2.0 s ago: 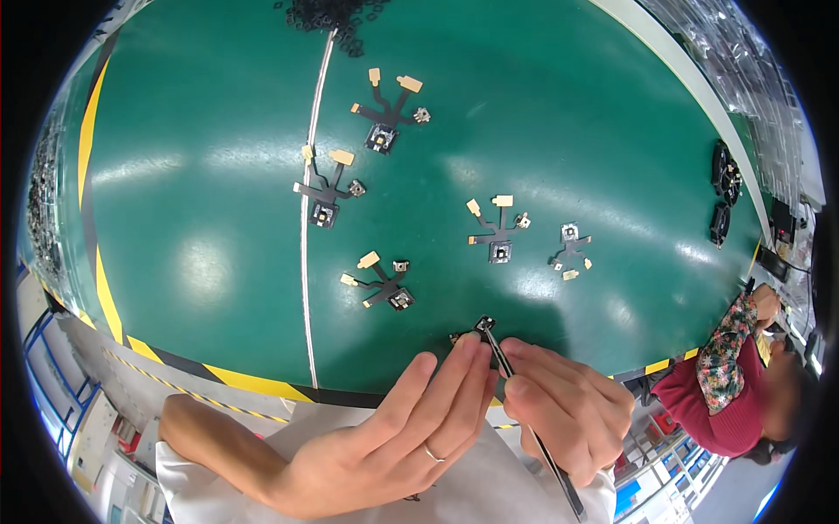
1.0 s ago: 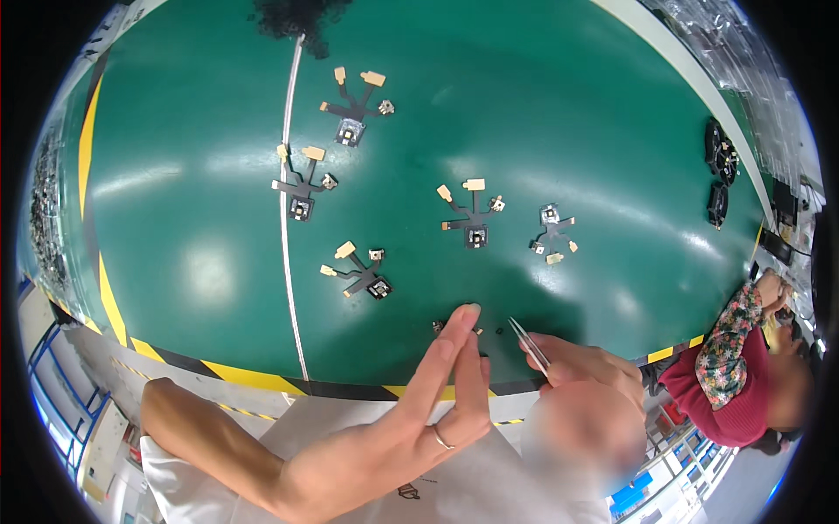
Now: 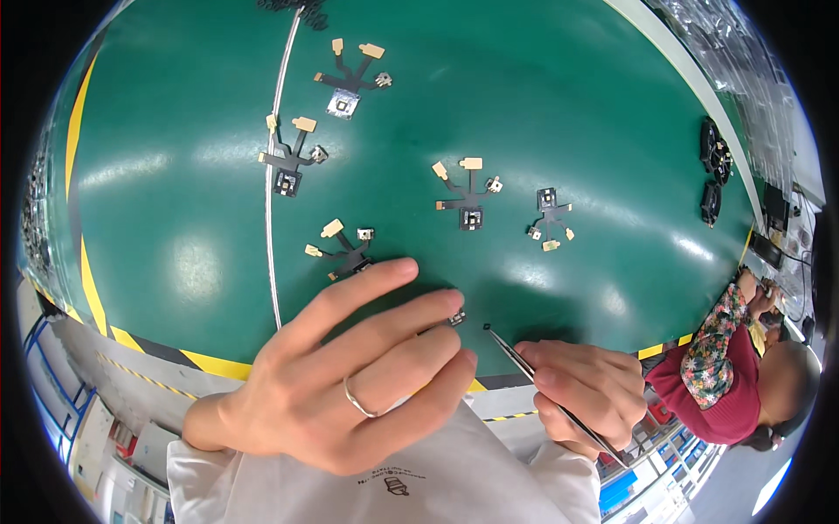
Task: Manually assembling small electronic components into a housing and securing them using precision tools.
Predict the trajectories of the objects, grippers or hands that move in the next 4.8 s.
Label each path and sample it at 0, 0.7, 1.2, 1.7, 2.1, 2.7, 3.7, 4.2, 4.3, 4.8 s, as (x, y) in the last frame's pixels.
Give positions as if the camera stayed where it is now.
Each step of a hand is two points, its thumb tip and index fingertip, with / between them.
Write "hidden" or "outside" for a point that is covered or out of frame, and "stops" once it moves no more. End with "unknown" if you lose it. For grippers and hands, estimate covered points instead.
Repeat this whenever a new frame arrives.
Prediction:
metal tweezers: (556, 398) (558, 398) (544, 397) (558, 387) (545, 396) (547, 402) (593, 360) (572, 364) (578, 348) (579, 345)
branched black flex cable with gold tabs: (443, 324) (456, 319) (461, 318) (477, 313) (461, 318) (466, 319) (466, 313) (472, 308) (473, 303) (480, 300)
tiny black rubber ring: (486, 326) (488, 330) (471, 312) (487, 306) (470, 310) hidden hidden hidden hidden hidden
left hand: (432, 359)/(452, 360) (415, 337)/(434, 326) (420, 339)/(447, 331) (436, 341)/(457, 324) (413, 345)/(450, 329) (414, 337)/(449, 322) (397, 328)/(453, 305) (418, 340)/(454, 323) (421, 337)/(460, 321) (425, 334)/(462, 324)
right hand: (533, 391)/(546, 371) (532, 397)/(544, 370) (499, 379)/(527, 357) (523, 370)/(542, 349) (515, 376)/(526, 357) (511, 374)/(524, 354) (566, 353)/(579, 332) (541, 373)/(547, 333) (545, 361)/(545, 318) (561, 365)/(552, 318)

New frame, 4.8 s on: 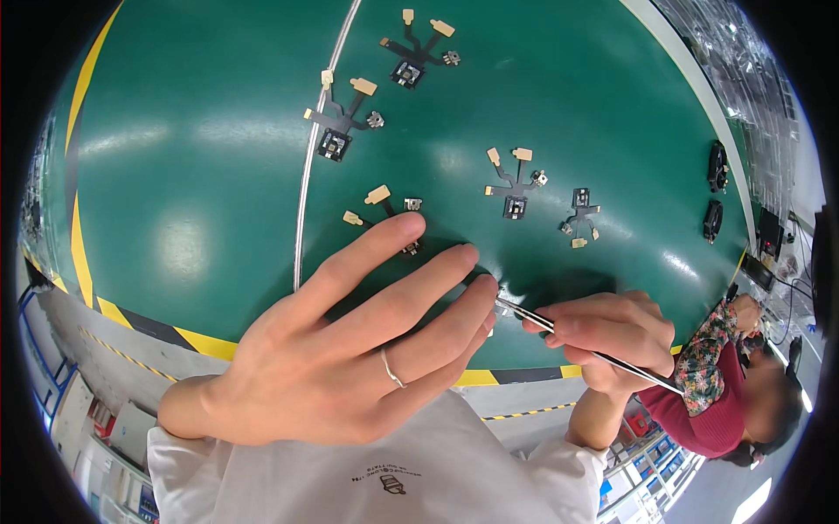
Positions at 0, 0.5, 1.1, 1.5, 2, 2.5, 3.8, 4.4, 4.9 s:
metal tweezers: (589, 347) (588, 349) (591, 347) (592, 345) (596, 345) (606, 344) (580, 341) (659, 128) (583, 16)
branched black flex cable with gold tabs: (492, 297) (494, 298) (497, 298) (499, 297) (494, 296) (495, 302) (494, 317) (503, 282) (503, 282)
branched black flex cable with gold tabs: (392, 219) (392, 219) (392, 219) (392, 219) (392, 219) (392, 219) (413, 213) hidden hidden
left hand: (432, 328)/(472, 320) (431, 329)/(475, 317) (435, 327)/(484, 316) (436, 327)/(486, 315) (439, 329)/(470, 318) (427, 327)/(479, 320) (337, 301)/(380, 264) (347, 320)/(387, 286) (353, 325)/(393, 283)
right hand: (570, 366)/(562, 319) (564, 370)/(563, 322) (567, 367)/(567, 318) (567, 363)/(568, 316) (577, 366)/(576, 315) (593, 344)/(586, 307) (549, 345)/(549, 277) (631, 114)/(601, 67) (537, 11)/outside

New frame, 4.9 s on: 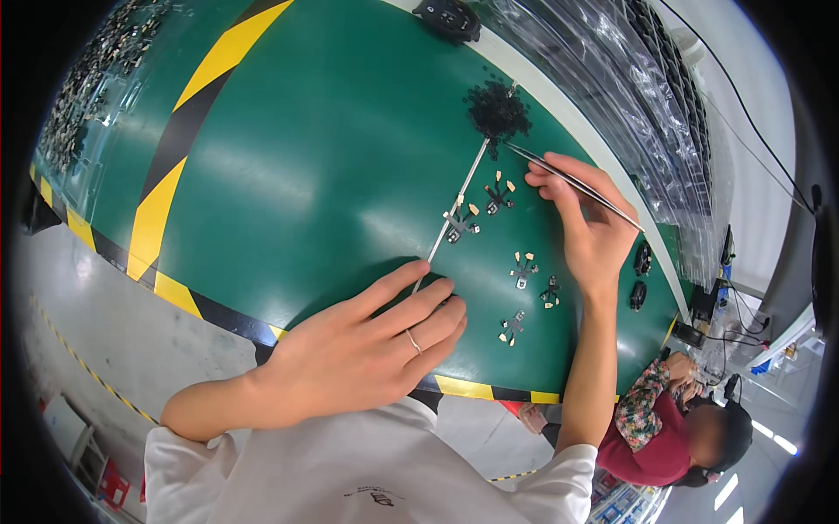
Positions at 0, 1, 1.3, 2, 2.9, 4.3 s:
metal tweezers: (574, 183) (534, 364) (524, 362) (519, 362) (561, 348) (504, 396)
left hand: (413, 345)/(449, 318) (421, 327)/(434, 318) (408, 314)/(432, 319) (420, 318)/(433, 317) (428, 345)/(441, 323) (399, 334)/(435, 326)
right hand: (553, 178)/(549, 155) (503, 370)/(505, 345) (505, 371)/(502, 345) (500, 370)/(498, 346) (554, 362)/(555, 331) (474, 381)/(489, 366)

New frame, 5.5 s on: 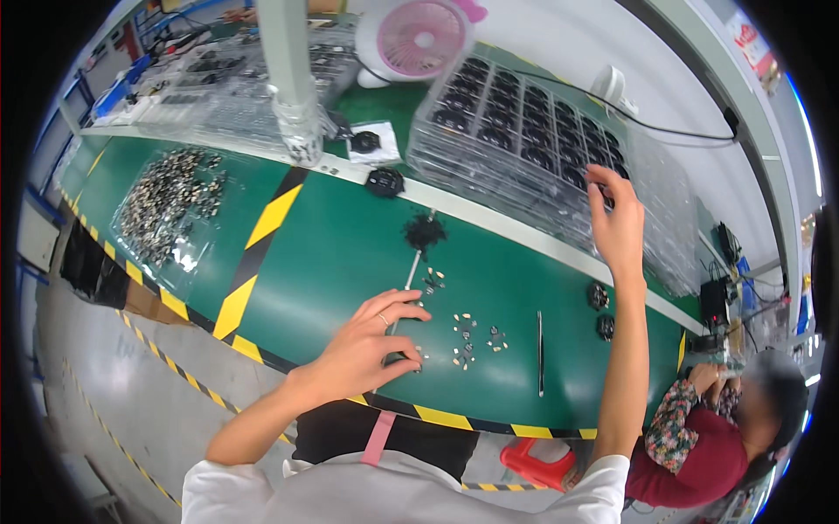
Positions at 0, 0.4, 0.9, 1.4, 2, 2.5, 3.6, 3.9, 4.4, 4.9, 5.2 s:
branched black flex cable with gold tabs: (419, 359) (419, 359) (419, 359) (419, 359) (419, 359) (419, 359) (428, 407) (438, 419) (453, 434) (473, 397) (478, 394)
round black watch housing: (384, 179) (383, 185) (357, 247) (308, 281) (294, 272) (284, 280) (393, 393) (396, 390) (412, 386) (438, 378) (445, 379)
round black watch housing: (384, 186) (384, 192) (365, 250) stops
left hand: (413, 365)/(410, 360) (387, 201)/(393, 174) (355, 272)/(338, 244) (320, 315)/(313, 243) (297, 274)/(301, 246) (292, 281)/(284, 277) (382, 397)/(389, 371) (387, 394)/(396, 365) (413, 403)/(415, 360) (437, 409)/(445, 360) (433, 408)/(440, 356)
right hand: (598, 188)/(594, 172) (570, 227)/(562, 218) (566, 275)/(561, 271) (555, 281)/(548, 276) (557, 278)/(551, 274) (485, 376)/(474, 361) (441, 428)/(444, 407) (450, 430)/(449, 419) (462, 432)/(463, 432) (476, 404)/(478, 392) (477, 403)/(479, 391)

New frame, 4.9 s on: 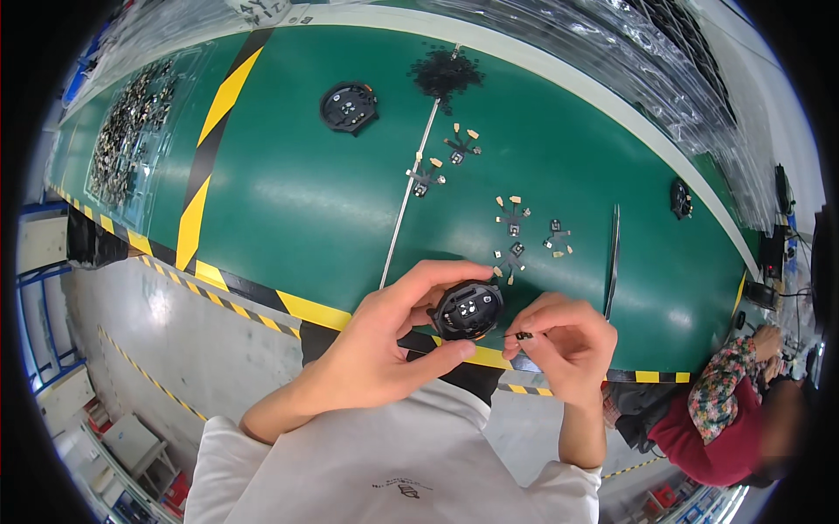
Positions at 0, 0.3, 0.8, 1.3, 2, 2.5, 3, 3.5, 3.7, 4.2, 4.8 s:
branched black flex cable with gold tabs: (522, 337) (530, 337) (493, 320) (490, 304) (495, 305) (495, 300) (497, 301) (495, 299) (491, 297) (498, 306) (681, 310)
round black watch housing: (468, 309) (478, 314) (479, 305) (472, 300) (472, 302) (473, 302) (473, 305) (475, 303) (467, 302) (475, 309) (681, 310)
left hand: (466, 347)/(482, 273) (459, 347)/(473, 265) (464, 330)/(472, 266) (465, 332)/(466, 265) (462, 331)/(465, 269) (467, 332)/(469, 274) (466, 334)/(474, 280) (456, 324)/(467, 278) (449, 316)/(455, 280) (464, 317)/(466, 289) (400, 172)/(410, 145)
right hand: (522, 338)/(528, 323) (525, 339)/(529, 324) (502, 325)/(504, 313) (494, 311)/(522, 286) (494, 312)/(520, 294) (492, 309)/(515, 293) (490, 306)/(512, 295) (487, 306)/(511, 295) (485, 310)/(510, 294) (491, 318)/(514, 278) (680, 311)/(698, 296)

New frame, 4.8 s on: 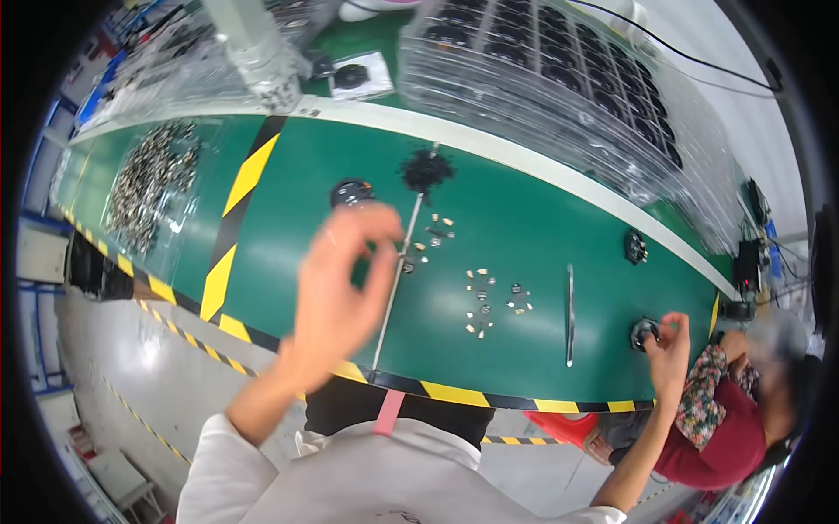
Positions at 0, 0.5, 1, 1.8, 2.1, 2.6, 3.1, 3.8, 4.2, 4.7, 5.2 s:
branched black flex cable with gold tabs: (644, 335) (656, 313) stops
branched black flex cable with gold tabs: (519, 299) (519, 299) (514, 298) (484, 379) (483, 368) (479, 359) (473, 359) (473, 356) (478, 357) (473, 355) (469, 354)
round black watch housing: (644, 335) (655, 315) stops
round black watch housing: (351, 198) (329, 220) (330, 284) (441, 357) (447, 361) (462, 359) (456, 364) stops
left hand: (383, 252)/(390, 233) (326, 213)/(316, 191) (330, 285)/(320, 268) (459, 377)/(462, 367) (459, 376)/(468, 355) (448, 385)/(476, 337) (440, 384)/(473, 342) (443, 388)/(472, 341) (435, 386)/(473, 343) stops
right hand: (645, 337)/(660, 320) (649, 306)/(658, 289) (519, 314)/(520, 302) (485, 381)/(482, 372) (476, 377)/(490, 361) (476, 373)/(494, 342) (471, 368)/(483, 344) (468, 361)/(478, 342) stops

